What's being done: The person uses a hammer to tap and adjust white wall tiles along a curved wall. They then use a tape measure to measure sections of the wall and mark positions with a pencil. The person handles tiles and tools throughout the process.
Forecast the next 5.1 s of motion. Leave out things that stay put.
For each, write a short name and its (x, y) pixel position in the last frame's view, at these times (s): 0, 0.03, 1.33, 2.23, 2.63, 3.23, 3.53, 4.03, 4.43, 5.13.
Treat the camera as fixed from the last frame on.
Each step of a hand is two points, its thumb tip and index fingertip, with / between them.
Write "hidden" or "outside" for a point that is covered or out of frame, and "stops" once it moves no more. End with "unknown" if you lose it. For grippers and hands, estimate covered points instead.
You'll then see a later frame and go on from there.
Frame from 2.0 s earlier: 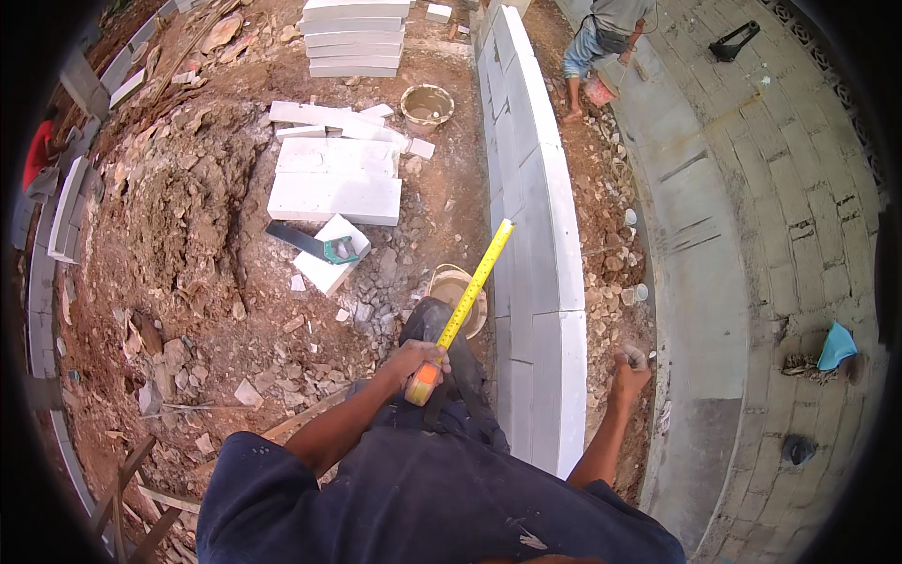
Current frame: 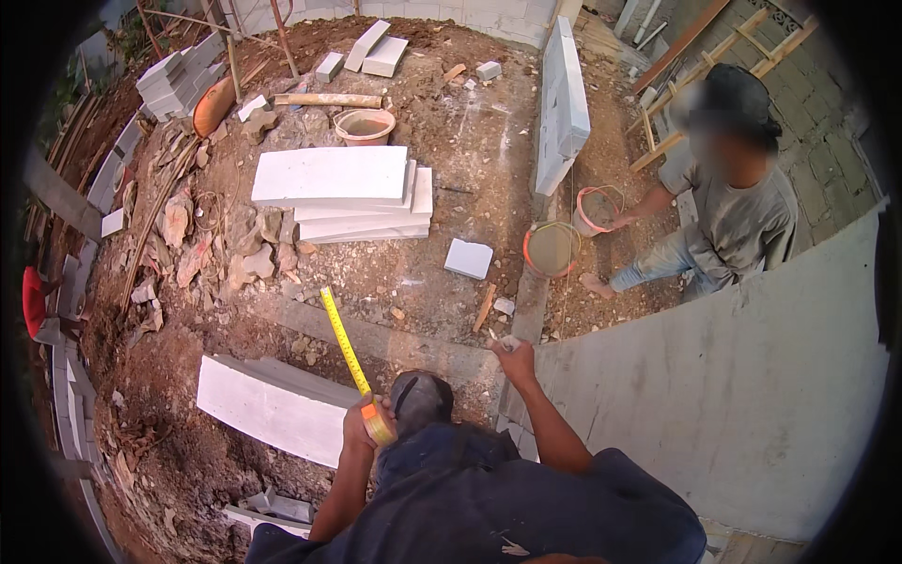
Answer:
yellow tape measure with orange case: (362, 386) (366, 377) (511, 45) outside outside outside outside (558, 7) stops
left hand: (365, 396)/(375, 401) (369, 385)/(379, 390) (515, 48)/(518, 52) (530, 1)/(530, 4) outside outside outside outside stops
right hand: (494, 358)/(497, 357) (490, 341)/(494, 342) (511, 46)/(507, 50) (530, 3)/(526, 8) outside/(537, 2) (550, 5)/(549, 10) (549, 10)/(546, 14) (549, 21)/(549, 25) stops

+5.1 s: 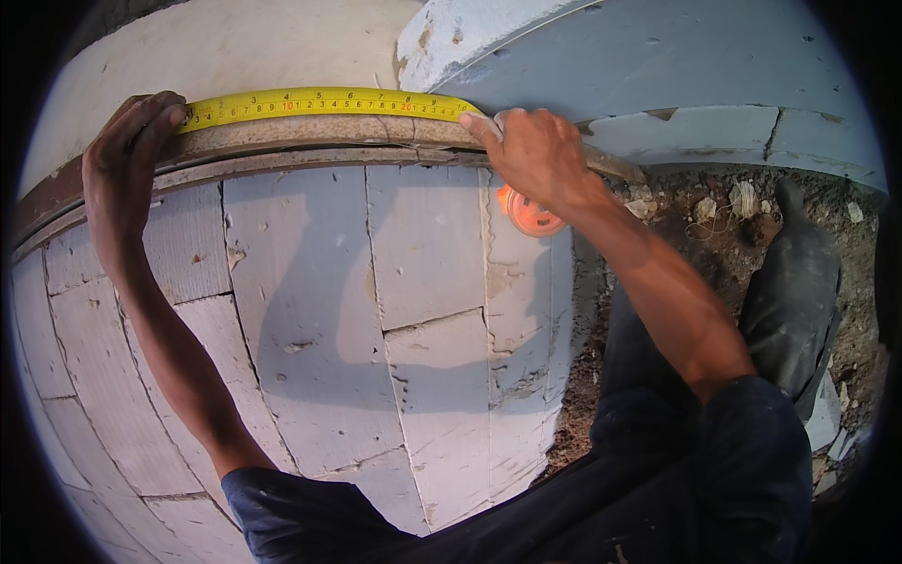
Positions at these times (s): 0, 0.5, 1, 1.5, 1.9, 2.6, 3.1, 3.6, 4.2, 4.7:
yellow tape measure with orange case: (359, 102) (368, 103) (355, 95) (344, 95) (336, 96) (340, 95) (340, 94) (338, 92) (340, 93) (194, 103)
left hand: (173, 112)/(174, 100) (179, 120)/(182, 102) (189, 113)/(191, 98) (187, 111)/(190, 95) (191, 101)/(197, 91) (189, 132)/(196, 106) (198, 126)/(201, 110) (190, 140)/(199, 113) (193, 156)/(198, 128) (63, 176)/(58, 155)
right hand: (466, 123)/(510, 156) (478, 129)/(505, 142) (448, 119)/(490, 142) (442, 121)/(490, 150) (443, 120)/(493, 147) (452, 116)/(496, 132) (452, 115)/(495, 130) (452, 115)/(490, 129) (451, 115)/(493, 132) (334, 120)/(402, 134)

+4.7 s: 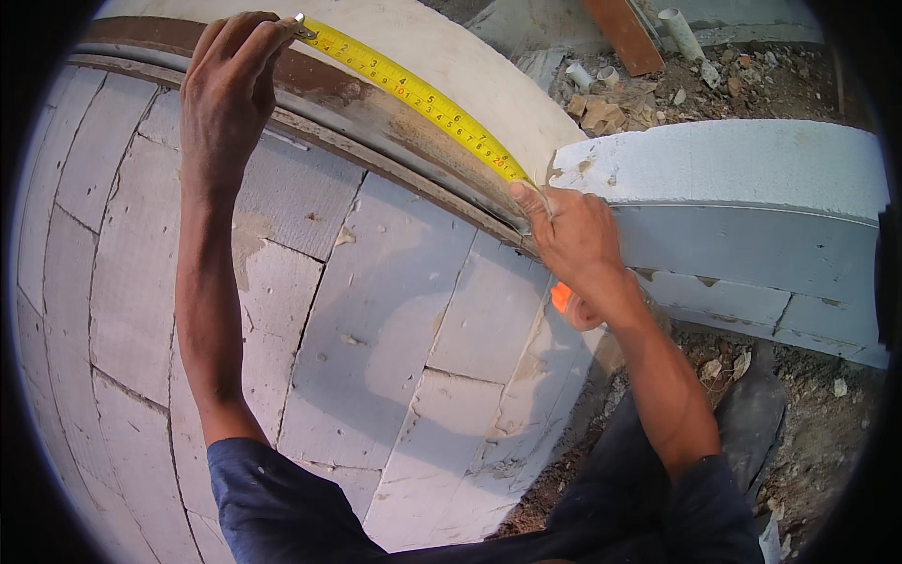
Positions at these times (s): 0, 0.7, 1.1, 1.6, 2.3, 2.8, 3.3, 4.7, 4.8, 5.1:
yellow tape measure with orange case: (434, 107) (363, 70) (365, 74) (367, 76) (390, 79) (385, 78) (359, 87) (210, 36) (212, 38) (217, 45)
left hand: (275, 50)/(291, 29) (223, 45)/(235, 27) (228, 49)/(240, 32) (229, 50)/(239, 36) (230, 29)/(239, 34) (229, 41)/(236, 45) (222, 72)/(230, 57) (134, 44)/(145, 19) (134, 45)/(145, 20) (139, 59)/(147, 27)
right hand: (510, 190)/(538, 224) (445, 122)/(475, 132) (444, 128)/(480, 150) (442, 129)/(482, 150) (452, 124)/(497, 141) (445, 122)/(497, 144) (448, 127)/(492, 147) (277, 61)/(321, 89) (283, 72)/(326, 100) (290, 77)/(343, 99)

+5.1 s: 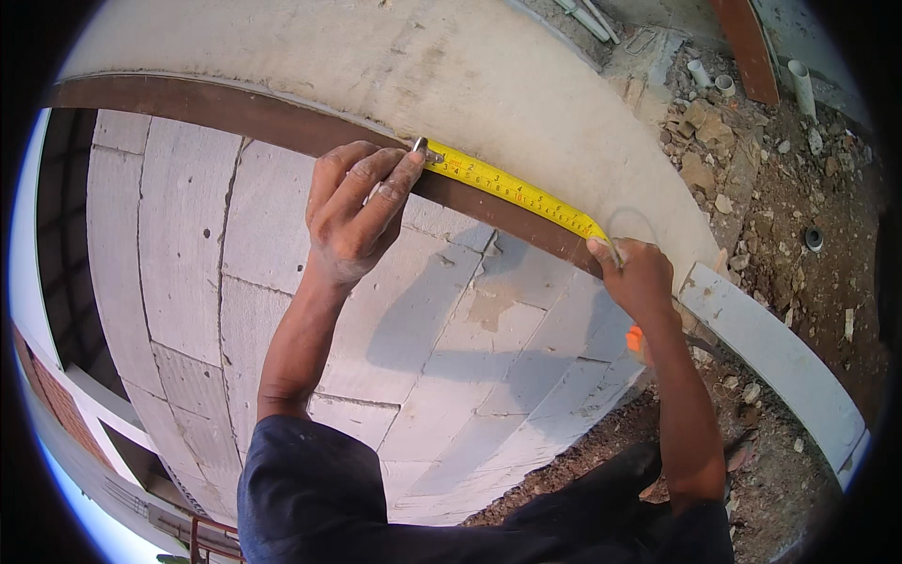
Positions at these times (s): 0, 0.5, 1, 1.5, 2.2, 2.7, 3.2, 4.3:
yellow tape measure with orange case: (524, 195) (536, 209) (534, 211) (497, 218) (351, 114) (348, 112) (354, 115) (365, 119)
left hand: (402, 180)/(418, 152) (409, 203)/(423, 161) (403, 212)/(424, 170) (332, 219)/(356, 181) (208, 105)/(212, 87) (217, 110)/(214, 86) (226, 116)/(220, 93) (224, 139)/(221, 110)
right hand: (588, 244)/(610, 254) (597, 253)/(614, 256) (598, 254)/(616, 255) (581, 255)/(608, 257) (445, 169)/(505, 207) (445, 168)/(501, 203) (458, 170)/(510, 203) (472, 177)/(513, 198)

